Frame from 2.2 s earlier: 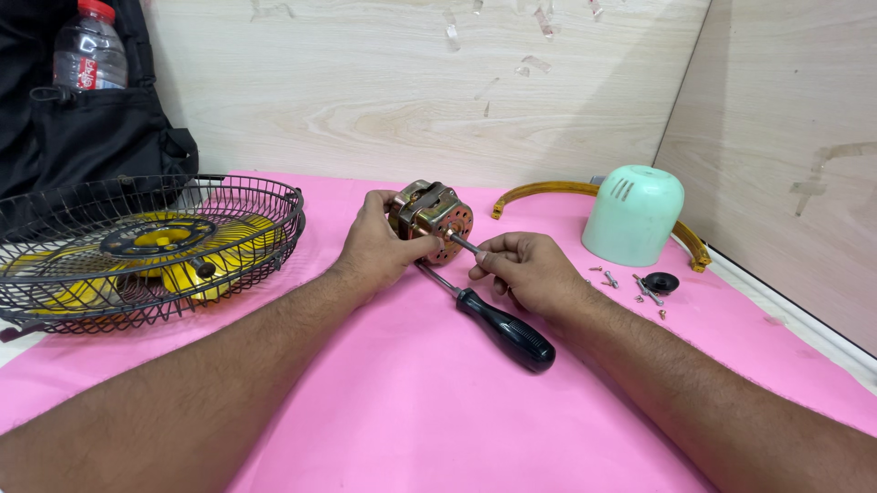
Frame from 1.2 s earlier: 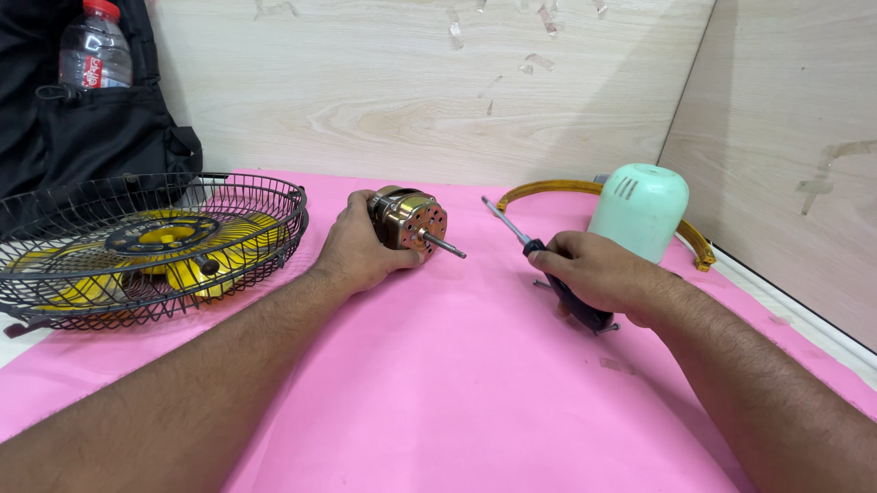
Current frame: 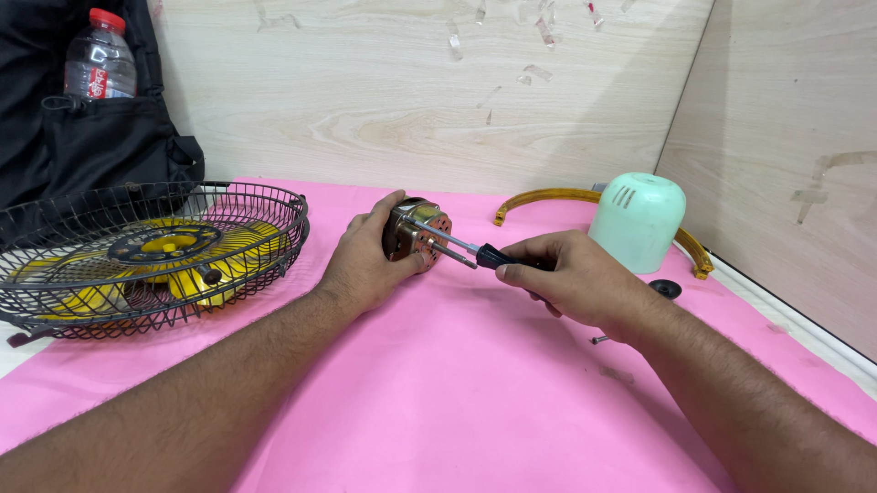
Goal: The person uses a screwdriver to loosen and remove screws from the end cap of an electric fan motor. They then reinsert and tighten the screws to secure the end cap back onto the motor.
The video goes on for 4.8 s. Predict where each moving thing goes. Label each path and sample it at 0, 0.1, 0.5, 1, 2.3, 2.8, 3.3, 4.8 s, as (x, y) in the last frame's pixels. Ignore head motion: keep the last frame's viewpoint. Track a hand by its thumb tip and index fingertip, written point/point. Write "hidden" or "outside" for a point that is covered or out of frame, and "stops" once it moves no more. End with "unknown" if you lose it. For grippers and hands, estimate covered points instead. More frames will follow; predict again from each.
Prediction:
black-handled screwdriver: (496, 260) (499, 263) (505, 254) (501, 253) (505, 230) (505, 234) (505, 236) (503, 228)
right hand: (501, 276)/(502, 270) (515, 272)/(490, 267) (555, 234)/(507, 253) (529, 245)/(525, 270) (547, 217)/(551, 223) (556, 219)/(551, 243) (566, 207)/(546, 240) (543, 215)/(548, 211)

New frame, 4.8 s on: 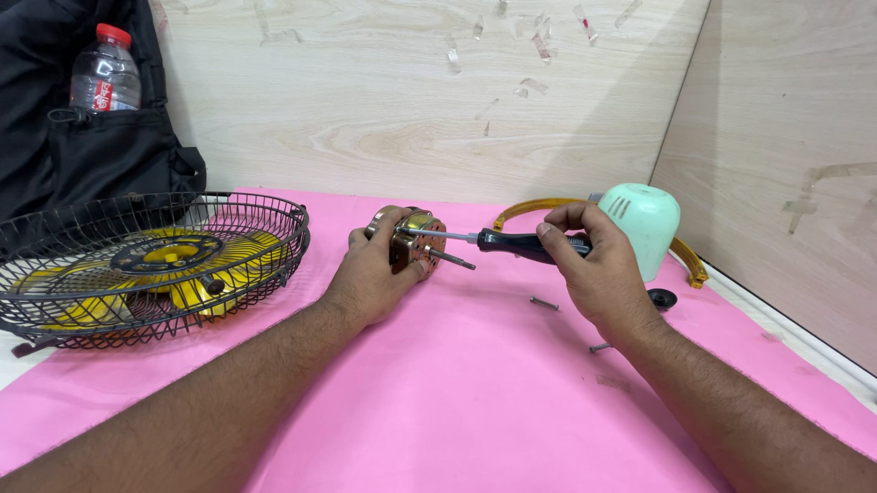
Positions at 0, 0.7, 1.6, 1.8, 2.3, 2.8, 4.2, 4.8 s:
metal electric fan motor: (415, 238) (414, 241) (419, 249) (419, 250) (419, 249) (432, 253) (438, 252) (440, 252)
black-handled screwdriver: (503, 242) (502, 242) (470, 278) (473, 261) (462, 256) (472, 244) (482, 229) (476, 224)
left hand: (429, 267)/(402, 207) (429, 270)/(403, 210) (424, 272)/(395, 223) (424, 274)/(395, 223) (427, 269)/(398, 225) (439, 266)/(422, 223) stops
right hand: (542, 229)/(546, 226) (548, 224)/(539, 234) (453, 319)/(464, 263) (466, 291)/(494, 231) (467, 291)/(466, 240) (467, 275)/(494, 221) (475, 253)/(515, 206) (488, 253)/(504, 205)

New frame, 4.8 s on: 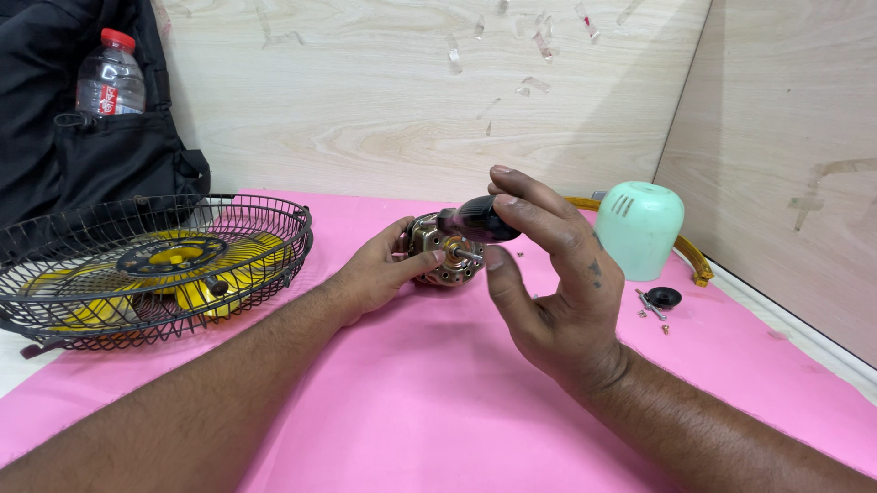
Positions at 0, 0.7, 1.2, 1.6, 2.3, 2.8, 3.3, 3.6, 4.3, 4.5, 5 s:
black-handled screwdriver: (474, 220) (477, 223) (482, 227) (485, 220) (489, 204) (490, 204) (493, 206) (496, 200) stops
right hand: (487, 249)/(502, 201) (477, 248)/(522, 216) (475, 250)/(513, 204) (487, 241)/(532, 198) (518, 217)/(532, 174) (509, 219)/(531, 179) (511, 217)/(537, 181) (526, 216)/(560, 179) (532, 208)/(544, 169) (516, 217)/(546, 170) (535, 215)/(561, 172)

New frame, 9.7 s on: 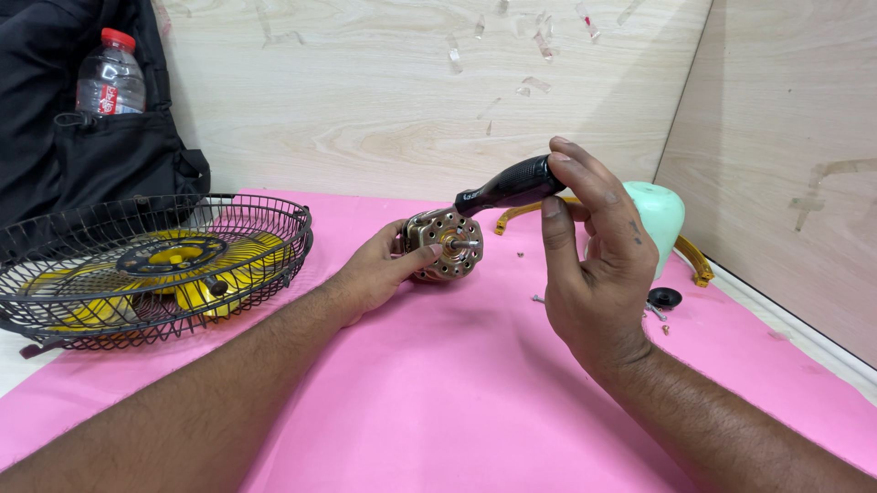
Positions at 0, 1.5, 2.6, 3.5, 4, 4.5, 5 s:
right hand: (550, 205)/(554, 160) (541, 200)/(568, 170) (544, 204)/(571, 176) (559, 205)/(576, 161) (550, 202)/(560, 162) (544, 204)/(559, 168) (555, 203)/(582, 174)

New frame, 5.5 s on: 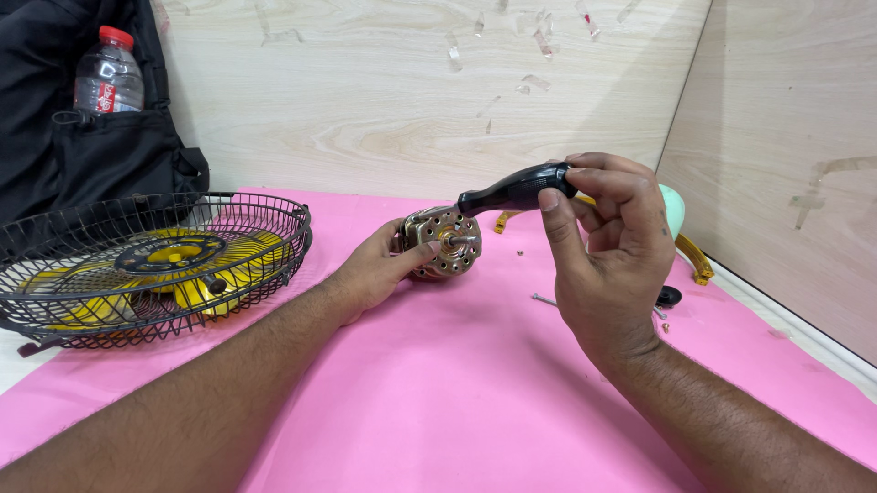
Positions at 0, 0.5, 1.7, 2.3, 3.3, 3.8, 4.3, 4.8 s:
left hand: (437, 247)/(417, 228) (439, 248)/(419, 227) (438, 249)/(419, 227) (437, 249)/(411, 220) (437, 249)/(411, 219) (435, 247)/(402, 213) (435, 246)/(408, 218) (435, 245)/(408, 217)

